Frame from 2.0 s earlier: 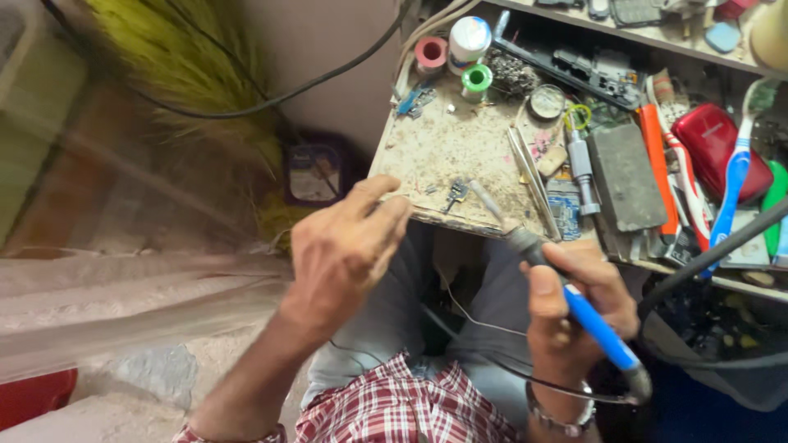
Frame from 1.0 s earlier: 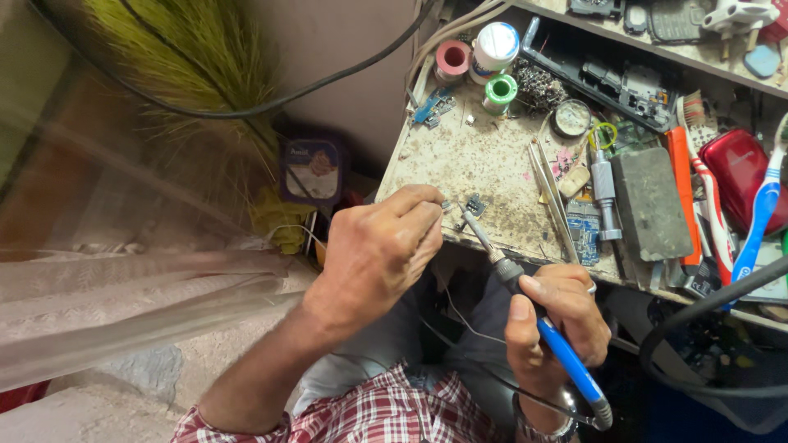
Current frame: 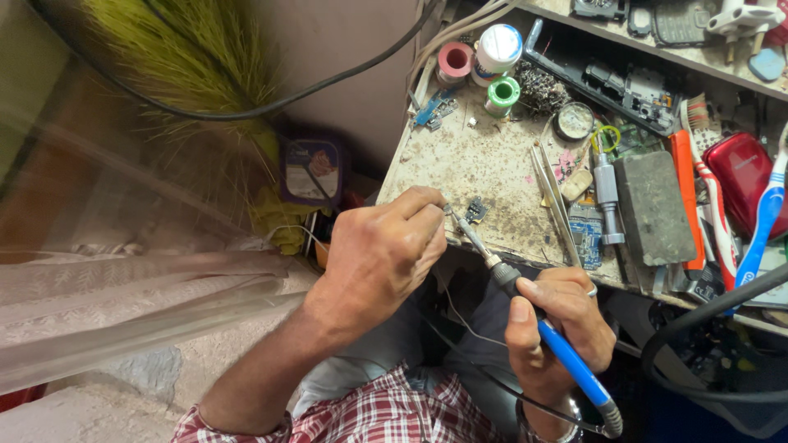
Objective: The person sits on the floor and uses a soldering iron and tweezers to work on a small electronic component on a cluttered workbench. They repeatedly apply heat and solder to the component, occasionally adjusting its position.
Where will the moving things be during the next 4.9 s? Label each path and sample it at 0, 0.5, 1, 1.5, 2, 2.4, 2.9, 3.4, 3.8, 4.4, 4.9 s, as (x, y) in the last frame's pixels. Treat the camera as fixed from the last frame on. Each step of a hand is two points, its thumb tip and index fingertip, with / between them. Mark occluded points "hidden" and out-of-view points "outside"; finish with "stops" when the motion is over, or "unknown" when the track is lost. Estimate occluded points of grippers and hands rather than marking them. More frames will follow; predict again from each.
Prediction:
blue soldering iron: (537, 320) (527, 324) (503, 331) (502, 332) (501, 335) (500, 337) (502, 337) (506, 337) (522, 341) (568, 343) (574, 337)
translucent desoldering wick spool: hidden hidden hidden hidden hidden hidden hidden hidden hidden (415, 223) (425, 209)
left hand: (446, 235)/(435, 229) (447, 233)/(436, 227) (448, 228)/(436, 222) (448, 227)/(441, 221) (448, 232)/(441, 223) (447, 232)/(436, 223) (445, 234)/(435, 221) (443, 234)/(433, 221) (440, 231)/(430, 221) (450, 214)/(441, 206) (469, 177)/(467, 166)
right hand: (519, 295)/(527, 284) (509, 297)/(518, 288) (485, 302)/(494, 293) (484, 303)/(491, 295) (478, 306)/(492, 297) (480, 308)/(489, 300) (481, 309)/(490, 298) (483, 307)/(494, 297) (500, 314)/(514, 304) (544, 310)/(559, 298) (542, 304)/(571, 293)

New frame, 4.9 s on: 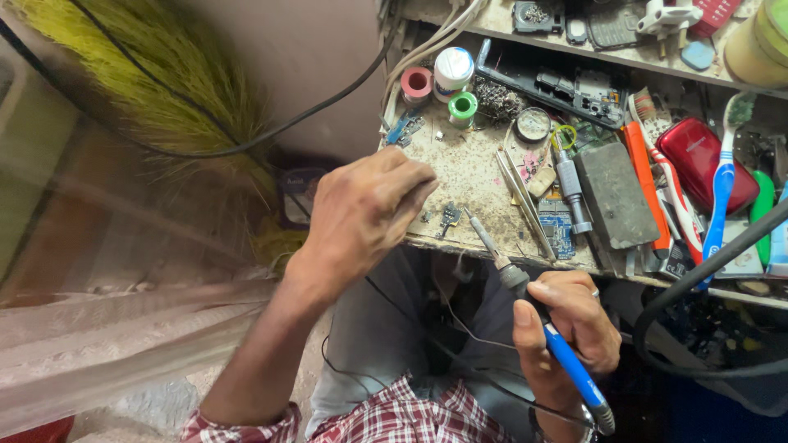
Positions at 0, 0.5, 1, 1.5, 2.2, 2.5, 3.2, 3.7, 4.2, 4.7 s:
blue soldering iron: (547, 327) (545, 321) (549, 316) (572, 281) (569, 259) (586, 289) (561, 302) (578, 303) (557, 318) (572, 307)
metal tweezers: (526, 204) (526, 204) (526, 204) (526, 204) (531, 194) (510, 207) (373, 186) (403, 219) (375, 195) (377, 200)
translucent desoldering wick spool: (398, 221) (407, 208) (415, 195) (420, 193) (422, 184) stops
left hand: (433, 188)/(429, 178) (463, 185)/(465, 118) (421, 219)/(427, 193) (413, 235)/(424, 216) (418, 227)/(415, 211) (435, 253)/(433, 213) (393, 193)/(391, 186) (390, 229)/(408, 189) (389, 206)/(391, 201) (402, 206)/(405, 199)
right hand: (516, 299)/(540, 286) (514, 295)/(533, 278) (520, 305)/(533, 273) (535, 264)/(565, 248) (553, 237)/(561, 232) (549, 255)/(581, 269) (537, 294)/(558, 256) (552, 294)/(577, 273) (524, 287)/(545, 273) (536, 280)/(547, 265)

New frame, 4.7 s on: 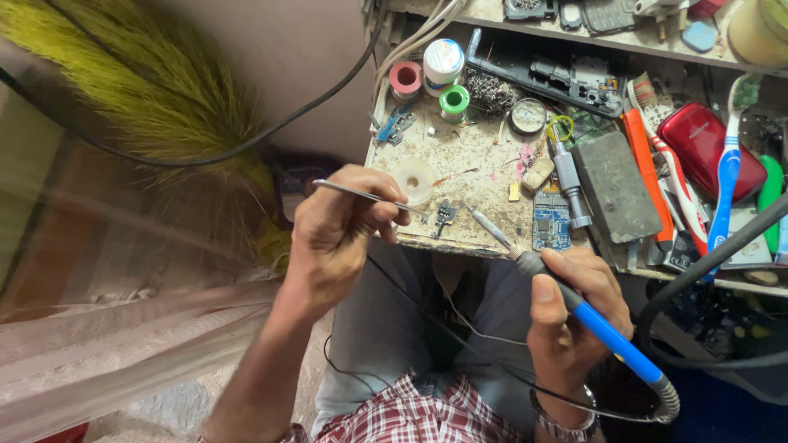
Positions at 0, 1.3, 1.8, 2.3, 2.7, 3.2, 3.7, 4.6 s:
blue soldering iron: (573, 303) (560, 270) stops
right hand: (535, 275)/(546, 259) (517, 243)/(518, 231) (513, 241)/(517, 232) (510, 241)/(513, 230) (517, 242)/(519, 238) (513, 240)/(517, 234) stops

